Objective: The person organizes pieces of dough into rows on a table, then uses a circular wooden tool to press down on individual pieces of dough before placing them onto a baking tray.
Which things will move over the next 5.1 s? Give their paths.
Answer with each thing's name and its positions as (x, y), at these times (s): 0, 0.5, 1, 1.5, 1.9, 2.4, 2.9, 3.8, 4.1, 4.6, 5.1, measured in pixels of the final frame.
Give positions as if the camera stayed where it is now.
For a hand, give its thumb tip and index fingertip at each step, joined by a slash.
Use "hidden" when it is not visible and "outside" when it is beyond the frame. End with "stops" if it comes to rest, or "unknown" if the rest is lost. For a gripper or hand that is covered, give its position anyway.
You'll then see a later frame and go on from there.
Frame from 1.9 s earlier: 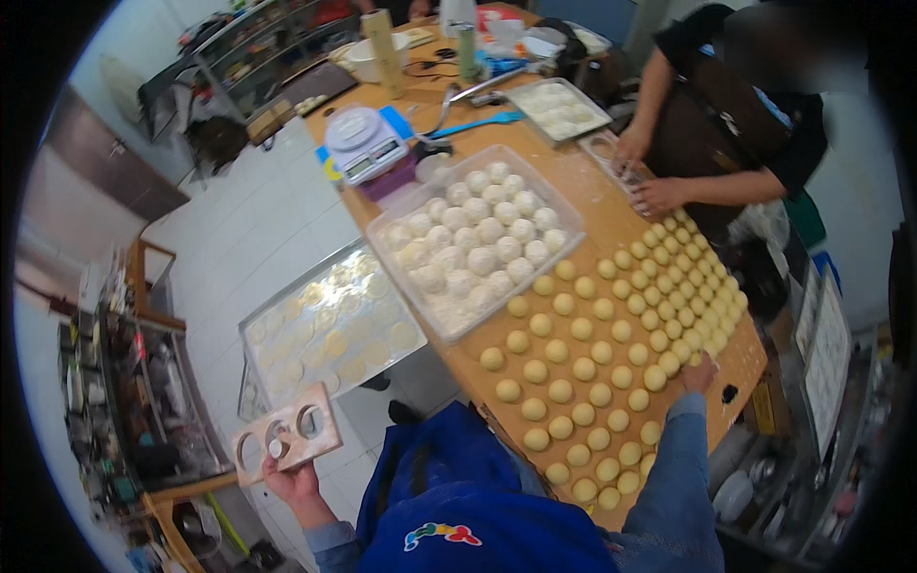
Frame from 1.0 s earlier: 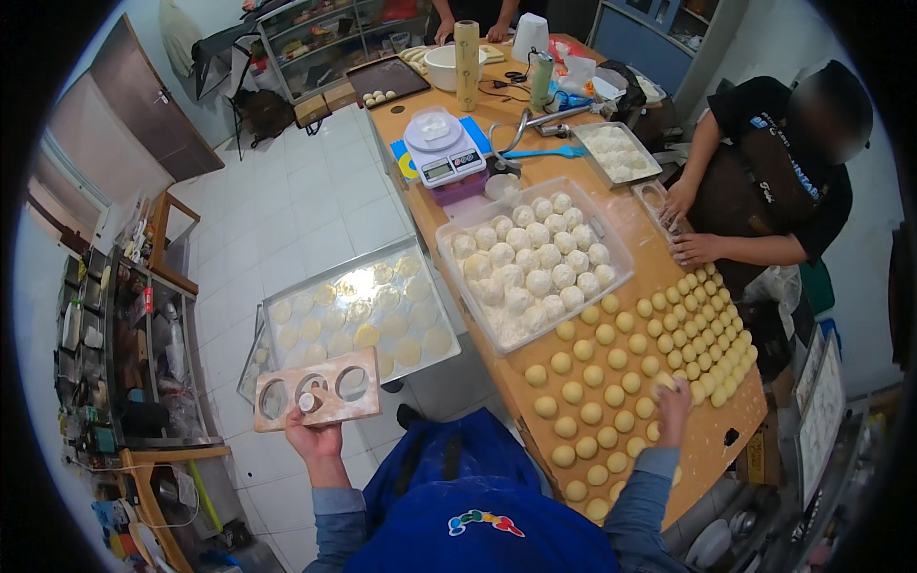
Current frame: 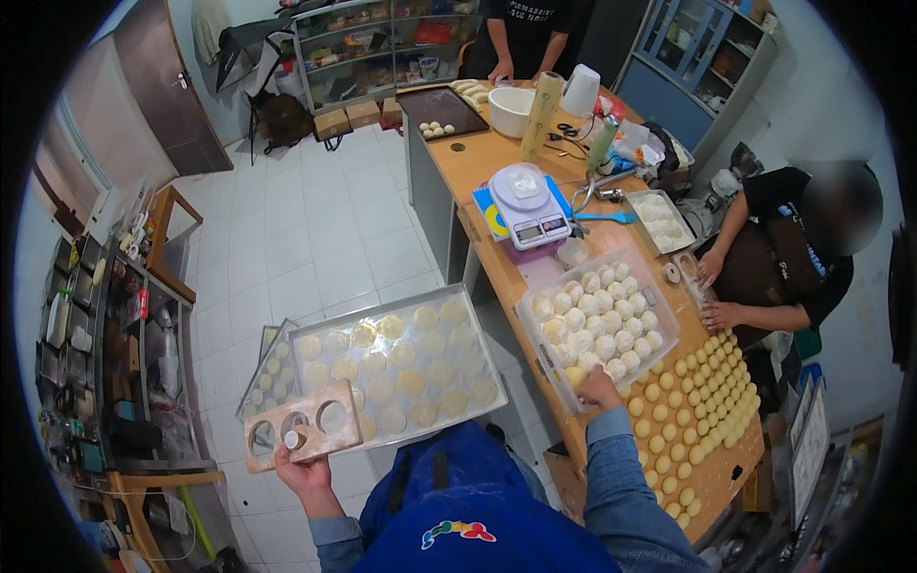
wooden three-hole mold with round press: (301, 427) (312, 417) (316, 405) (310, 405) (311, 407) (316, 407) (315, 409) (314, 409) (311, 410) (322, 403) (326, 394)
dough ball: (575, 377) (574, 377) (589, 369) (576, 383) (577, 380) (575, 381) (574, 379) (587, 363) stops
left hand: (284, 444)/(289, 421) (298, 436)/(303, 413) (301, 423)/(307, 401) (293, 424)/(299, 401) (295, 427)/(300, 403) (299, 424)/(305, 402) (298, 429)/(304, 405) (298, 428)/(304, 405) (295, 430)/(300, 406) (304, 422)/(311, 400) (307, 410)/(316, 388)
right hand: (576, 393)/(593, 377) (567, 389)/(591, 376) (588, 375)/(598, 365) (573, 385)/(586, 378) (573, 387)/(584, 376) (576, 389)/(581, 375) (578, 393)/(581, 375) (588, 367)/(590, 370) stops

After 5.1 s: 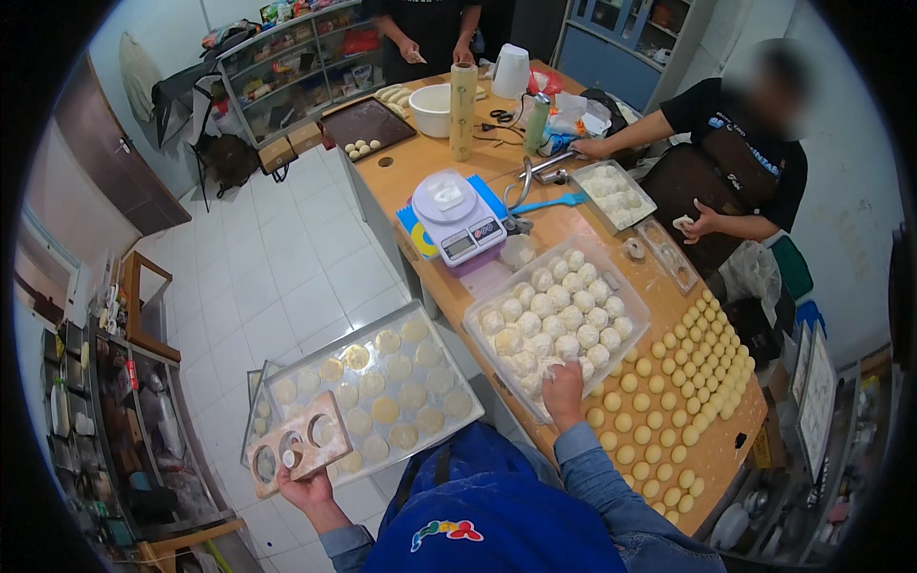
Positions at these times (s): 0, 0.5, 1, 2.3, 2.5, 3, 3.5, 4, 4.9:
wooden three-hole mold with round press: (297, 444) (295, 446) (296, 451) (327, 502) (328, 500) (327, 490) (369, 451) (380, 461) (323, 517)
yellow dough ball: hidden hidden hidden (628, 351) (627, 351) (648, 356) (708, 494) (707, 503) hidden
left hand: (282, 463)/(286, 440) (282, 465)/(285, 444) (278, 464)/(286, 445) (316, 520)/(317, 499) (316, 519)/(317, 497) (312, 507)/(316, 486) (349, 465)/(355, 444) (360, 476)/(367, 453) (313, 535)/(312, 512)
right hand: (548, 373)/(551, 372) (551, 369)/(554, 372) (548, 384)/(550, 380) (621, 360)/(624, 344) (622, 357)/(623, 342) (643, 361)/(647, 353) (704, 490)/(709, 486) (704, 500)/(711, 499) (600, 372)/(610, 359)

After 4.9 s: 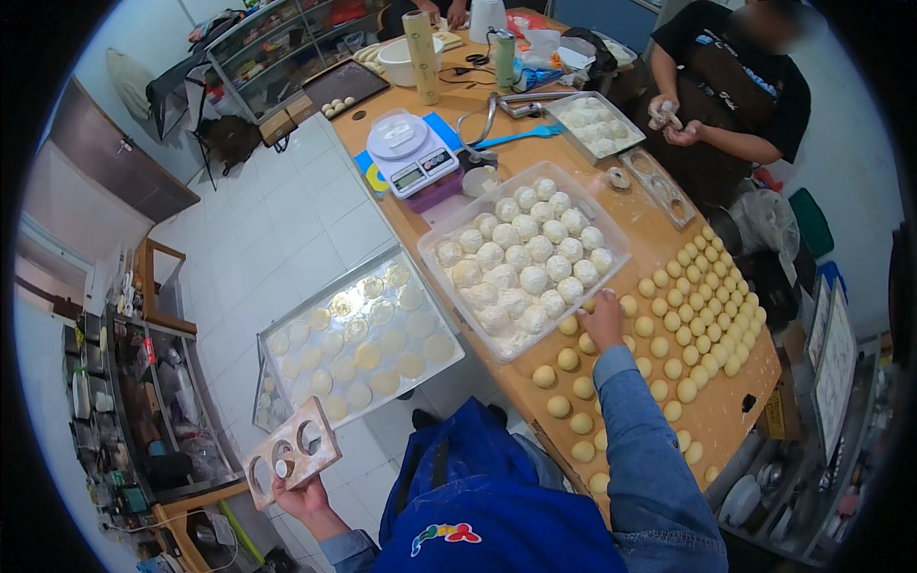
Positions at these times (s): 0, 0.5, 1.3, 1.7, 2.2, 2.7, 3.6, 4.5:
wooden three-hole mold with round press: (289, 454) (286, 429) (347, 379) (332, 388) (294, 431) (280, 436) (350, 360) (341, 379)
yellow dough ball: (589, 307) (600, 303) (704, 488) (711, 472) (702, 487) stops
yellow dough ball: (567, 325) (567, 325) (567, 325) (567, 325) (567, 325) (566, 321) (689, 494) (689, 502)
left hand: (277, 471)/(280, 450) (271, 446)/(278, 424) (322, 390)/(336, 371) (309, 404)/(321, 382) (277, 448)/(282, 425) (266, 454)/(270, 431) (325, 372)/(338, 352) (318, 395)/(329, 375)
right hand: (580, 310)/(591, 296) (598, 310)/(604, 299) (701, 486)/(708, 488) (698, 463)/(714, 464) (567, 334)/(579, 317) (559, 328)/(571, 316) (687, 490)/(691, 494) (686, 441)/(702, 437)

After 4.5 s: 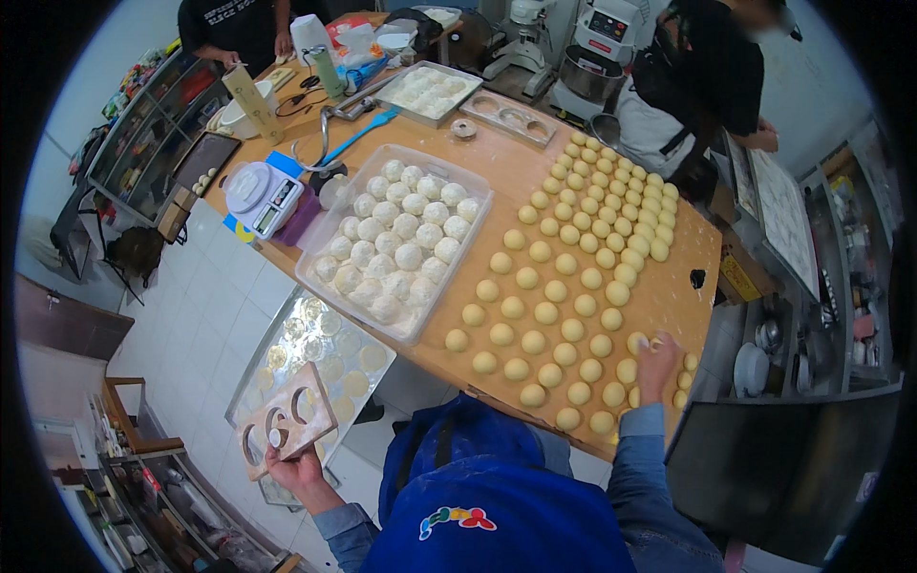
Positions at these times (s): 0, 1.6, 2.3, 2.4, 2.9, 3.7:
wooden three-hole mold with round press: (284, 421) (255, 395) (262, 413) (263, 411) (284, 383) (300, 382)
yellow dough ball: (456, 340) (456, 340) (456, 342) (459, 341) (660, 405) (669, 424)
left hand: (270, 443)/(273, 422) (239, 412)/(245, 391) (245, 430)/(252, 408) (246, 427)/(252, 406) (264, 397)/(272, 378) (281, 398)/(287, 377)
right hand: (642, 342)/(657, 332) (466, 351)/(466, 334) (454, 345)/(455, 339) (456, 345)/(458, 338) (653, 403)/(657, 399) (674, 404)/(687, 401)

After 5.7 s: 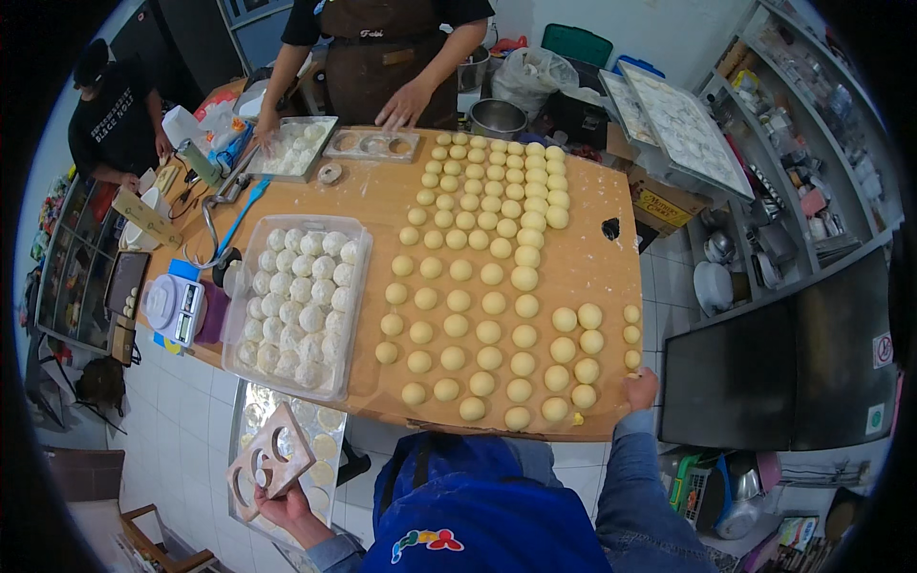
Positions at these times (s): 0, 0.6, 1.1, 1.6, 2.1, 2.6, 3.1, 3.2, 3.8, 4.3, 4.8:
wooden three-hole mold with round press: (269, 461) (264, 468) (253, 522) (247, 518) (249, 468) (262, 438) (255, 478) (256, 499) (268, 543) (263, 510) (272, 502)
yellow dough ball: (387, 352) (387, 352) (383, 355) (385, 354) (582, 387) (626, 410) stops
yellow dough ball: (391, 324) (391, 324) (391, 324) (391, 324) (391, 324) (391, 324) (391, 324) (391, 324) (390, 323) (559, 294) (633, 288)
left hand: (256, 480)/(258, 459) (253, 489)/(252, 466) (250, 541)/(245, 523) (243, 536)/(238, 517) (236, 486)/(239, 466) (247, 454)/(252, 434) (246, 500)/(245, 478) (250, 520)/(247, 499) (268, 562)/(260, 542) (258, 530)/(253, 510) (263, 525)/(260, 504)
right hand: (628, 378)/(636, 371) (557, 345)/(566, 328) (386, 359)/(382, 351) (389, 354)/(390, 350) (581, 390)/(584, 381) (624, 411)/(632, 405) (474, 333)/(473, 311) (420, 341)/(415, 318) (395, 326)/(389, 320) (554, 299)/(557, 286) (628, 290)/(634, 280)

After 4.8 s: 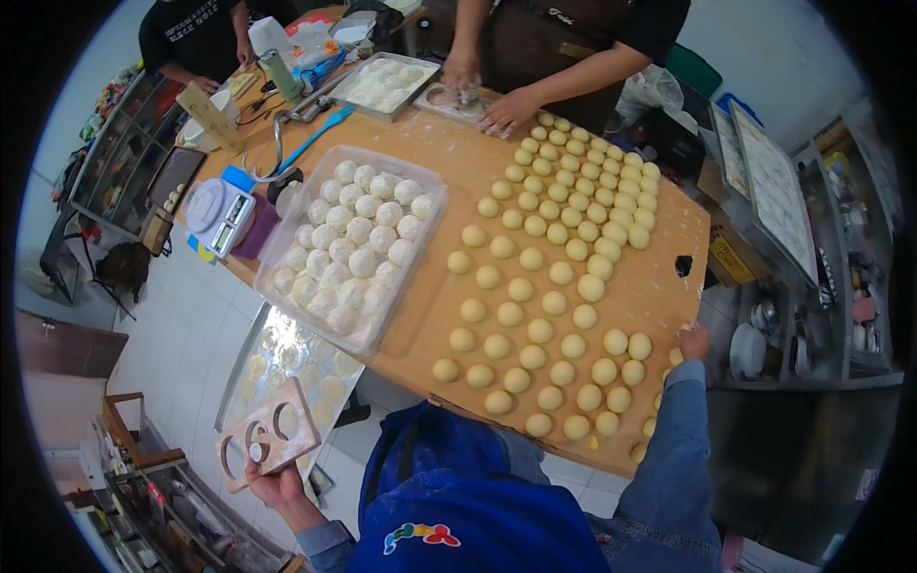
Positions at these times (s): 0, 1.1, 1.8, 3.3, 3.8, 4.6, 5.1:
wooden three-hole mold with round press: (266, 435) (260, 501) (256, 403) (273, 396) (256, 479) (256, 482) (269, 433)
yellow dough ball: (685, 331) (669, 347) stops
yellow dough ball: (458, 262) (462, 262) (549, 356) hidden hidden hidden hidden
yellow dough ball: (473, 235) (473, 235) (473, 235) (473, 235) (472, 235) (501, 242) (678, 342)
left hand: (250, 457)/(254, 434) (255, 523)/(250, 500) (237, 418)/(244, 396) (252, 412)/(260, 388) (249, 500)/(246, 478) (248, 503)/(246, 479) (254, 452)/(257, 429)
right hand: (680, 331)/(687, 323) (462, 268)/(457, 251) (537, 362)/(547, 349) (631, 383)/(643, 375) (479, 249)/(473, 229) (502, 239)/(507, 227) (672, 335)/(679, 328)

